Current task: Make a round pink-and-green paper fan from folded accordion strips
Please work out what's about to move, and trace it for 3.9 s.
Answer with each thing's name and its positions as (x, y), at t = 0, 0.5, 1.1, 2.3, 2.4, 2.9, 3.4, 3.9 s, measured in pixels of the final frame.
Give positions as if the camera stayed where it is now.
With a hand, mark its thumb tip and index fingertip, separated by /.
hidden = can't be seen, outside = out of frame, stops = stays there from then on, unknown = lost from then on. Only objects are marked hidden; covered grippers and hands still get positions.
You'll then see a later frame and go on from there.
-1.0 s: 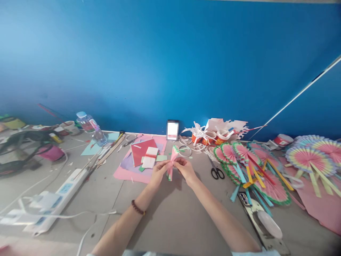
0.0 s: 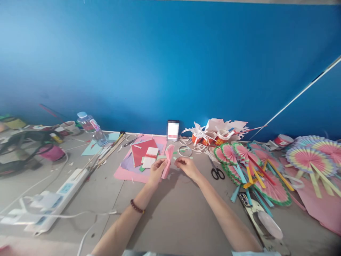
pink-and-green accordion-folded paper: (168, 161) (179, 172) (185, 183) (172, 164) (171, 164) (169, 163) stops
left hand: (168, 161)/(168, 162) (177, 171)/(178, 172) (182, 182)/(183, 184) (172, 166)/(172, 166) (171, 164)/(169, 164) (169, 163)/(168, 163) stops
right hand: (175, 163)/(176, 164) (181, 168)/(181, 169) (186, 171)/(188, 174) (177, 168)/(175, 172) (176, 168)/(175, 172) (177, 168)/(174, 170) (178, 167)/(176, 168) (176, 166)/(173, 168)

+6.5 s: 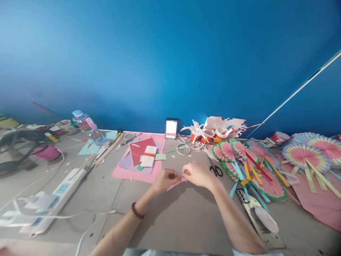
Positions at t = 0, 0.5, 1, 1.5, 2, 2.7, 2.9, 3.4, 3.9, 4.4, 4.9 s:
pink-and-green accordion-folded paper: (180, 182) (173, 168) (166, 159) (169, 162) (168, 161) (168, 160) (168, 160) (168, 160) (169, 161) stops
left hand: (181, 179)/(182, 182) (173, 165)/(173, 166) (165, 159)/(166, 161) (168, 161)/(167, 162) (167, 161)/(167, 162) (167, 160)/(167, 160) (167, 160)/(167, 161) (168, 160)/(167, 159) (168, 160)/(167, 160) stops
right hand: (187, 174)/(185, 178) (182, 168)/(180, 171) (189, 169)/(188, 174) (173, 165)/(171, 163) (172, 164)/(170, 167) (174, 163)/(173, 166) (175, 162)/(174, 165) (175, 162)/(173, 163) (176, 162)/(171, 161) (177, 163)/(171, 164) (178, 165)/(172, 165)

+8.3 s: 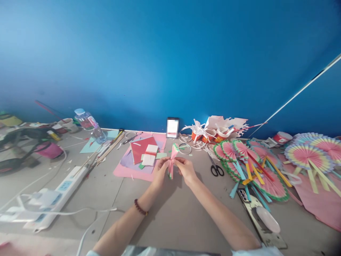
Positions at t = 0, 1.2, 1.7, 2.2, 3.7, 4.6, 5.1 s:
pink-and-green accordion-folded paper: (173, 161) (177, 152) (182, 154) (195, 180) (183, 156) (182, 153) (185, 154)
left hand: (170, 160)/(171, 160) (176, 153)/(177, 156) (180, 154)/(180, 156) (190, 177)/(191, 180) (182, 159)/(181, 159) (180, 154)/(180, 158) (182, 156)/(182, 160)
right hand: (173, 160)/(172, 161) (180, 153)/(179, 155) (184, 155)/(184, 156) (192, 170)/(192, 172) (193, 164)/(191, 168) (195, 164)/(193, 167) (191, 162)/(191, 164)

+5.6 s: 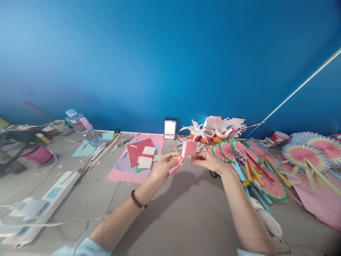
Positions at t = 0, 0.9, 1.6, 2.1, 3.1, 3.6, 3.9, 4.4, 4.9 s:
right hand: (192, 162)/(191, 163) (190, 161)/(188, 162) (182, 158)/(179, 155) (184, 156)/(181, 154) (181, 155)/(180, 157) (183, 154)/(182, 155) (182, 155)/(183, 157) stops

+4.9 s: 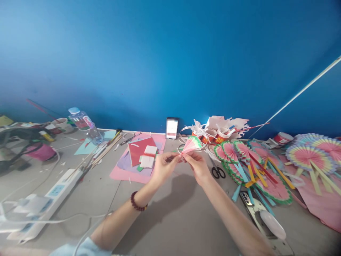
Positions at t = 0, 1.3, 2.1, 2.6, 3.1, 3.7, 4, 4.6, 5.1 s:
pink-and-green accordion-folded paper: (186, 151) (186, 151) (183, 155) (181, 154) (183, 153) (187, 151) (185, 151) (181, 150) (173, 148)
left hand: (182, 156)/(182, 158) (182, 156)/(183, 161) (179, 157)/(181, 164) (178, 153)/(180, 158) (184, 156)/(182, 160) (182, 156)/(181, 158) (183, 157)/(181, 157) (179, 154)/(179, 155) (172, 149)/(174, 154)

